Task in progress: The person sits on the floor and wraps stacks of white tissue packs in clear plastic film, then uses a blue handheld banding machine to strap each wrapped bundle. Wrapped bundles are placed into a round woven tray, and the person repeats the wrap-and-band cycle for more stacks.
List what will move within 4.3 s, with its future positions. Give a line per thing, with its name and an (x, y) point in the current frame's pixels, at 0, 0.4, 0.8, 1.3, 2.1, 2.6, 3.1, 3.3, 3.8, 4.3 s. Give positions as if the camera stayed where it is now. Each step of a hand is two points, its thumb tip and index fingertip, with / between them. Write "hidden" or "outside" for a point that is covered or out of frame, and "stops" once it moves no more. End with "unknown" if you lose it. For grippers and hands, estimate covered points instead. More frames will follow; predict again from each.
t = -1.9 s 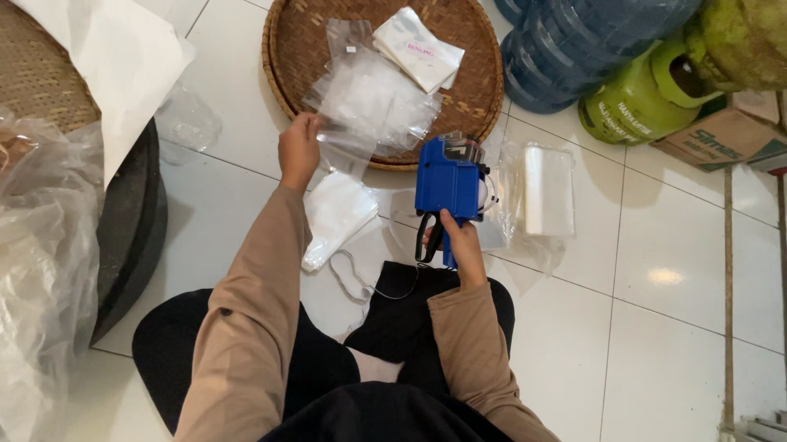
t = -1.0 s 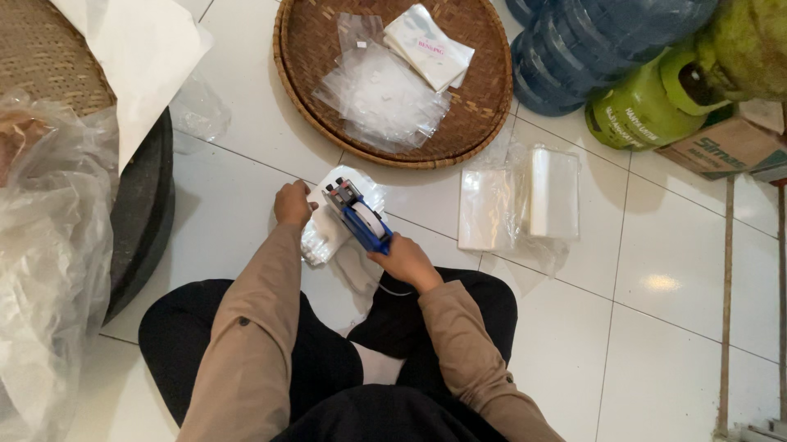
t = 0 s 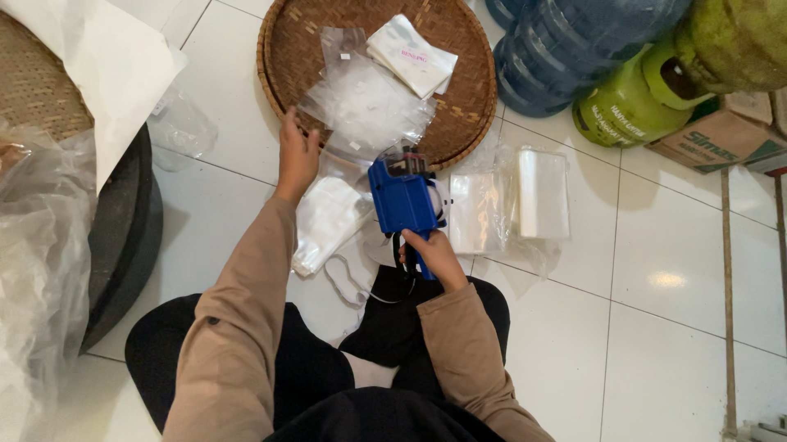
blue price label gun: (405, 200) (360, 220) (346, 227) (418, 206) (423, 201) (351, 220) (383, 232) (407, 206) (415, 202) (416, 202)
clear plastic bag: (344, 120) (354, 144) (354, 144) (354, 144) hidden hidden hidden hidden hidden hidden
clear plastic bag: (330, 221) (330, 221) (330, 221) (321, 221) (354, 133) hidden hidden hidden hidden hidden
clear plastic bag: hidden hidden hidden hidden (326, 224) (326, 224) (326, 224) (322, 221) (317, 223) (365, 112)
left hand: (318, 131)/(296, 107) (308, 231)/(291, 200) (308, 229)/(291, 205) (281, 202)/(283, 201) (329, 134)/(310, 120) (309, 218)/(295, 200) (306, 214)/(290, 200) (279, 187)/(280, 188) (282, 198)/(280, 202) (331, 100)/(340, 104)
right hand: (404, 232)/(403, 236) (370, 258)/(384, 260) (357, 267)/(381, 257) (423, 237)/(423, 246) (424, 232)/(423, 240) (358, 258)/(375, 252) (394, 266)/(404, 270) (411, 239)/(413, 249) (418, 233)/(416, 240) (418, 232)/(416, 238)

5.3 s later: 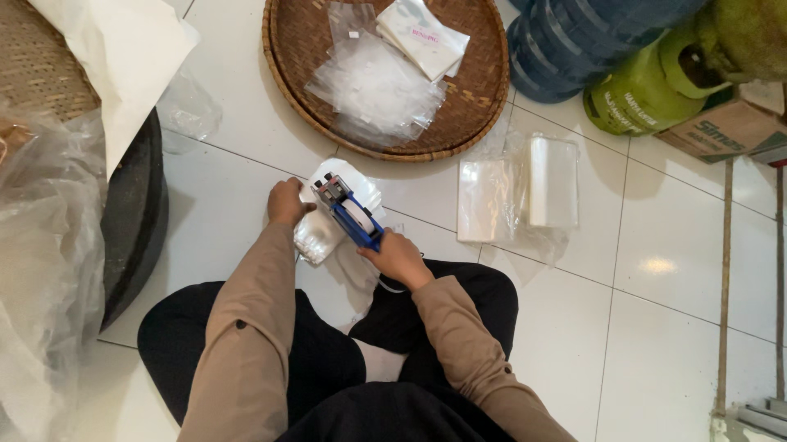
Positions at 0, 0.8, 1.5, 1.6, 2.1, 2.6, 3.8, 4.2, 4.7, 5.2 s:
blue price label gun: (349, 212) (454, 175) (408, 183) (429, 176) (440, 175) (472, 174) (357, 213) (412, 189) (443, 175) (378, 201)
clear plastic bag: (326, 216) (346, 83) hidden hidden hidden hidden hidden hidden hidden hidden
clear plastic bag: hidden (341, 205) (328, 205) (326, 202) (325, 202) (379, 95) hidden hidden hidden hidden
clear plastic bag: hidden hidden hidden hidden hidden (336, 207) (336, 207) (331, 206) (345, 76) hidden
left hand: (319, 207)/(301, 186) (308, 94)/(306, 89) (353, 212)/(330, 178) (358, 209)/(340, 184) (350, 205)/(334, 196) (358, 90)/(365, 110) (314, 204)/(301, 184) (294, 190)/(293, 183) (304, 98)/(303, 104) (316, 210)/(302, 184)
right hand: (358, 252)/(381, 242) (447, 207)/(434, 213) (402, 226)/(405, 229) (418, 217)/(418, 218) (424, 214)/(422, 214) (450, 203)/(443, 204) (378, 253)/(390, 247) (413, 230)/(415, 234) (430, 213)/(427, 214) (387, 242)/(397, 245)

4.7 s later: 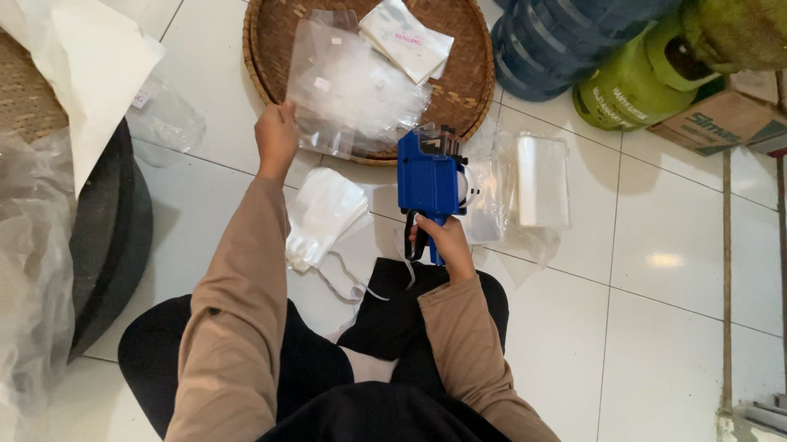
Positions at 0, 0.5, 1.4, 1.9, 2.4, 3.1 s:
blue price label gun: (432, 178) (368, 206) (409, 196) (424, 187) (365, 209) (382, 220)
clear plastic bag: (323, 215) (323, 215) (315, 215) (335, 119) hidden hidden
left hand: (290, 106)/(289, 112) (308, 218)/(292, 192) (280, 193)/(285, 195) (307, 110)/(297, 107) (306, 224)/(288, 195) (289, 199)/(289, 196)
right hand: (419, 217)/(418, 218) (378, 248)/(389, 250) (416, 238)/(420, 243) (425, 230)/(423, 226) (379, 248)/(391, 247) (400, 257)/(409, 255)

